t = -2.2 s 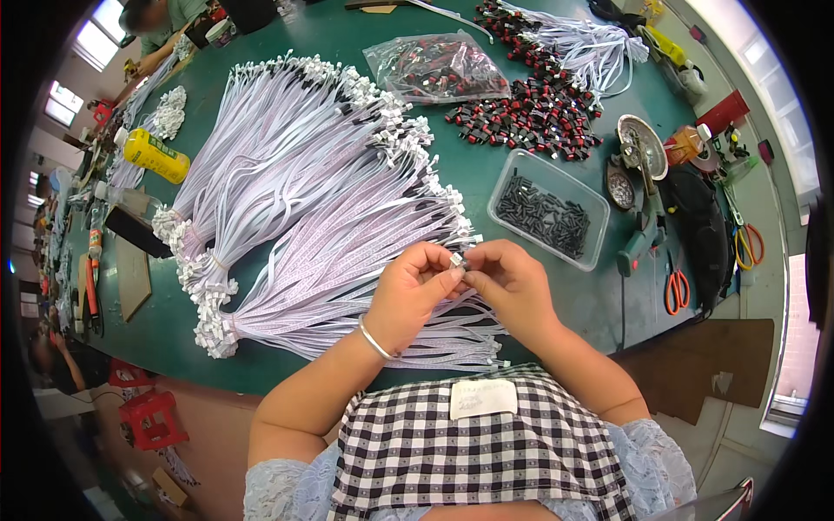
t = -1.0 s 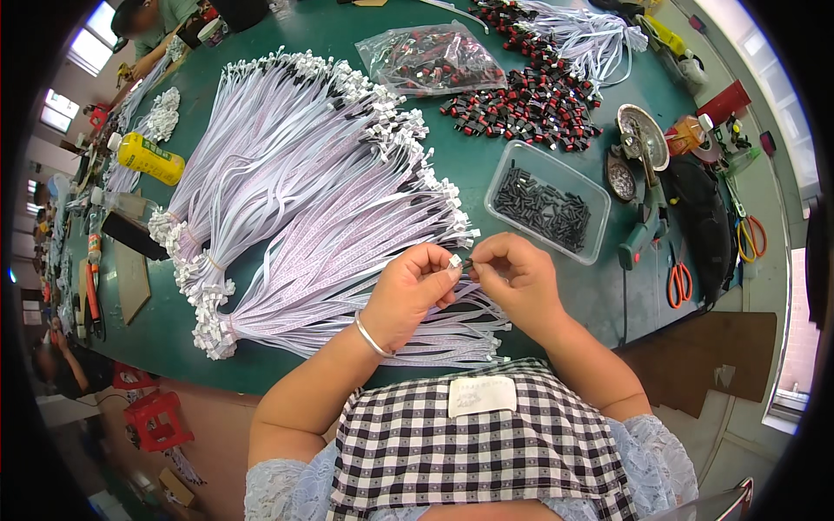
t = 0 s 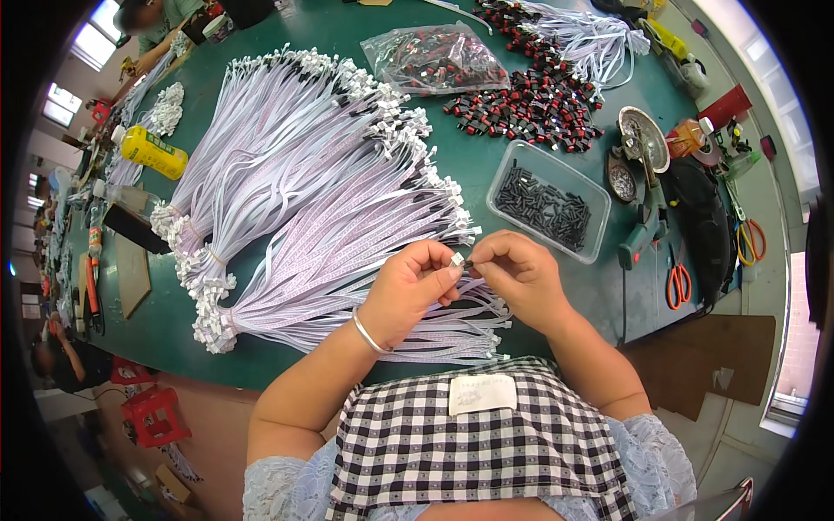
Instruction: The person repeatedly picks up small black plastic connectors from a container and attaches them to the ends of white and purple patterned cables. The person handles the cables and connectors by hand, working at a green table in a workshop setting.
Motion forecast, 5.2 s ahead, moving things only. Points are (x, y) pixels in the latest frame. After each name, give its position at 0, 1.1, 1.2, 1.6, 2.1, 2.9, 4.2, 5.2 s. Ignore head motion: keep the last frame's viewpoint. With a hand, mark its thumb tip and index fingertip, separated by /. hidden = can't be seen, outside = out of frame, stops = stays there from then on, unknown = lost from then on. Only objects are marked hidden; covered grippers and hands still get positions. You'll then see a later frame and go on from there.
white and purple patterned cable: (455, 263) (457, 265) (458, 265) (466, 273) (444, 192) hidden hidden hidden
left hand: (457, 269)/(455, 264) (453, 278)/(457, 261) (446, 282)/(455, 261) (450, 284)/(450, 237) (432, 204)/(434, 185) (453, 281)/(467, 270) (484, 279)/(489, 274) (480, 288)/(477, 287)
right hand: (479, 267)/(475, 260) (480, 267)/(477, 258) (480, 269)/(476, 260) (483, 274)/(464, 235) (529, 209)/(523, 184) (554, 198)/(541, 189) (551, 203)/(552, 195) (505, 271)/(506, 262)

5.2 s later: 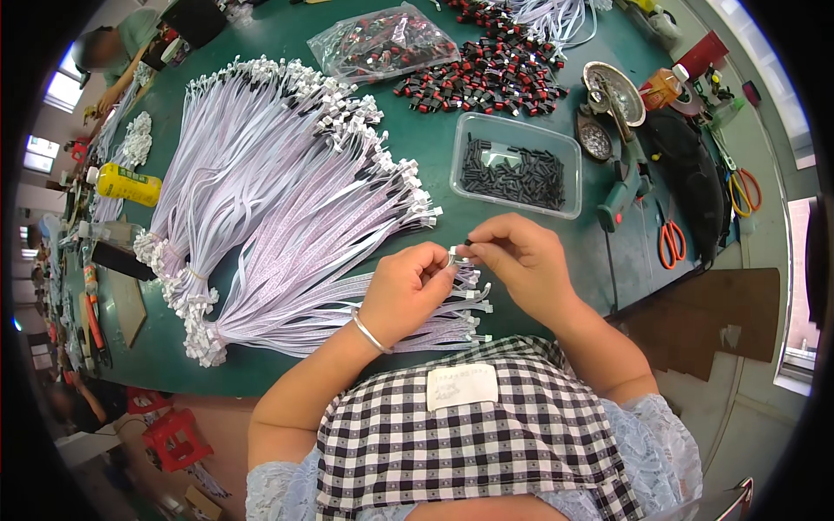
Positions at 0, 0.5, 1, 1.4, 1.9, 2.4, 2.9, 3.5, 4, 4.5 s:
white and purple patterned cable: (451, 257) (449, 252) (445, 258) (439, 255) (444, 258) (448, 261) (454, 268) (450, 268) (454, 260) (446, 226)
small black plastic connector: (469, 242) (477, 244) (462, 244) (466, 255) (465, 257) (465, 261) (465, 270) hidden hidden hidden
left hand: (451, 270)/(449, 269) (446, 264)/(442, 250) (455, 269)/(453, 267) (448, 268)/(446, 265) (450, 272)/(448, 269) (450, 274)/(448, 272) (449, 280)/(452, 275) (441, 283)/(440, 253) (445, 275)/(442, 244) (431, 236)/(429, 229)
right hand: (474, 249)/(473, 240) (481, 250)/(480, 241) (469, 249)/(467, 241) (472, 260)/(471, 252) (473, 259)/(471, 251) (473, 264)/(472, 257) (476, 273)/(472, 264) (468, 266)/(453, 227) (461, 267)/(435, 226) (517, 184)/(508, 166)

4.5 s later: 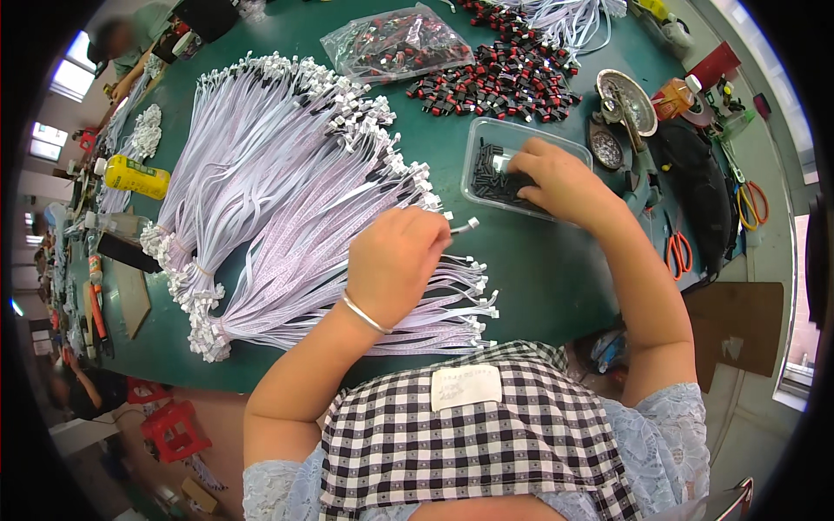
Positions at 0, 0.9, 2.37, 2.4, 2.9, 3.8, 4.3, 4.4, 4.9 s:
small black plastic connector: hidden hidden (458, 267) (458, 267) (479, 255) (461, 262) (458, 264) (458, 264) (456, 276)
left hand: (439, 239)/(437, 232) (445, 248)/(448, 241) (448, 269)/(449, 269) (448, 268)/(449, 269) (443, 266)/(441, 261) (446, 270)/(445, 267) (449, 273)/(448, 269) (451, 274)/(449, 269) (439, 290)/(442, 260)
right hand: (527, 189)/(518, 171) (538, 272)/(535, 266) (462, 271)/(459, 260) (462, 272)/(459, 261) (488, 258)/(481, 246) (466, 265)/(463, 257) (465, 266)/(461, 260) (465, 267)/(461, 261) (460, 277)/(460, 268)

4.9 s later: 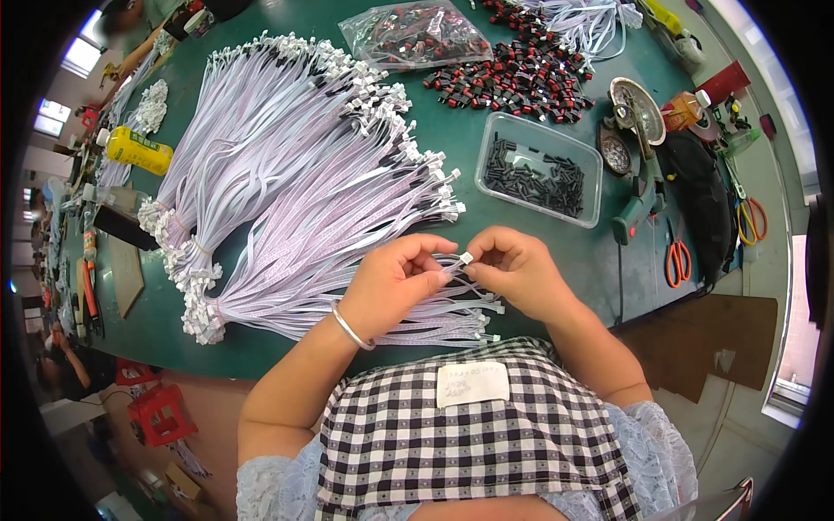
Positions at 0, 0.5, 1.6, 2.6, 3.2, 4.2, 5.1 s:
white and purple patterned cable: (457, 264) (474, 266) hidden hidden hidden hidden hidden
small black plastic connector: hidden hidden hidden (484, 240) hidden (496, 245) (476, 262)
left hand: (447, 281)/(450, 251) (461, 282)/(465, 245) (460, 267)/(472, 257) (478, 243)/(477, 242) (459, 268)/(470, 263) (467, 276)/(463, 272) (459, 273)/(459, 263)
right hand: (468, 269)/(468, 260) (469, 275)/(467, 269) (558, 178)/(556, 171) (488, 247)/(487, 236) (542, 268)/(536, 256) (499, 251)/(498, 239) (483, 268)/(483, 258)

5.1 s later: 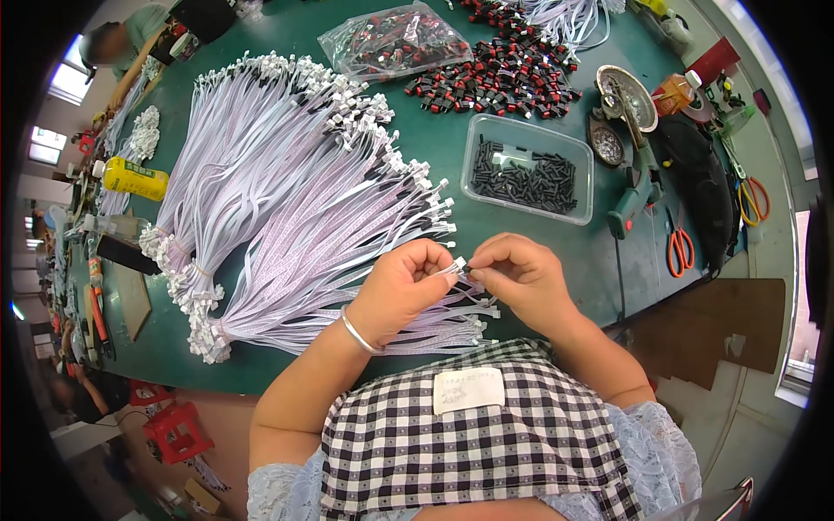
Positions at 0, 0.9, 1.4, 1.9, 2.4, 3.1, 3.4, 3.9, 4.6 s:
white and purple patterned cable: (452, 267) (451, 272) (449, 260) (455, 260) (444, 213) (461, 248) (461, 248) (461, 248) hidden
small black plastic connector: hidden hidden hidden hidden hidden hidden (515, 228) (496, 242) (468, 260)
left hand: (451, 280)/(451, 271) (453, 286)/(452, 274) (438, 279)/(449, 252) (441, 280)/(440, 249) (430, 226)/(426, 218) (449, 281)/(467, 269) (460, 287)/(466, 277) (457, 279)/(456, 276) (460, 289)/(459, 286)
right hand: (476, 274)/(474, 264) (481, 278)/(476, 268) (475, 272)/(473, 262) (464, 269)/(461, 242) (500, 196)/(489, 166) (537, 171)/(534, 164) (528, 230)/(523, 220) (488, 311)/(485, 303) (480, 264)/(475, 254)

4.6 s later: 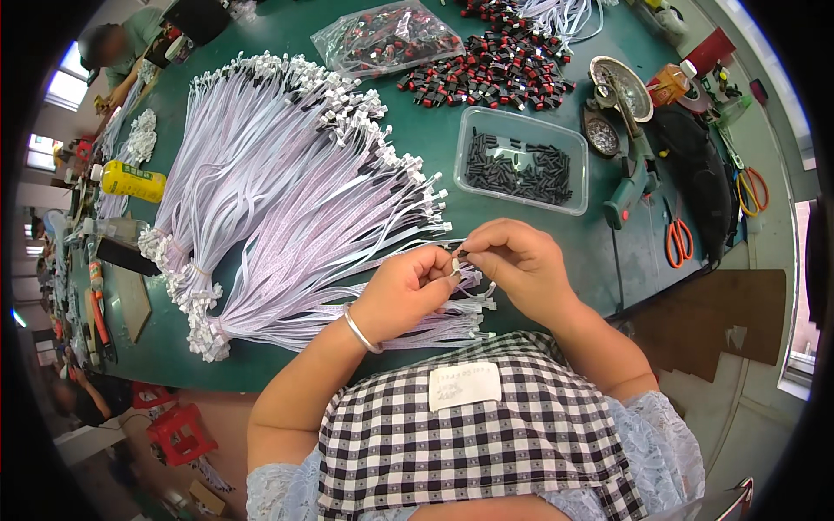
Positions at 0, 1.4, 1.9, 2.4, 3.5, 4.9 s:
white and purple patterned cable: (455, 266) (454, 264) (457, 266) (453, 268) (455, 243) hidden
small black plastic connector: (463, 253) (470, 265) (466, 271) (456, 273) hidden hidden
left hand: (456, 282)/(455, 279) (451, 276)/(449, 271) (452, 280)/(453, 269) (434, 279)/(440, 249) (445, 293)/(463, 283) (443, 267)/(444, 263)
right hand: (475, 256)/(470, 247) (477, 268)/(474, 262) (475, 273)/(471, 266) (463, 269)/(465, 261) (528, 165)/(517, 155) (506, 250)/(500, 239)

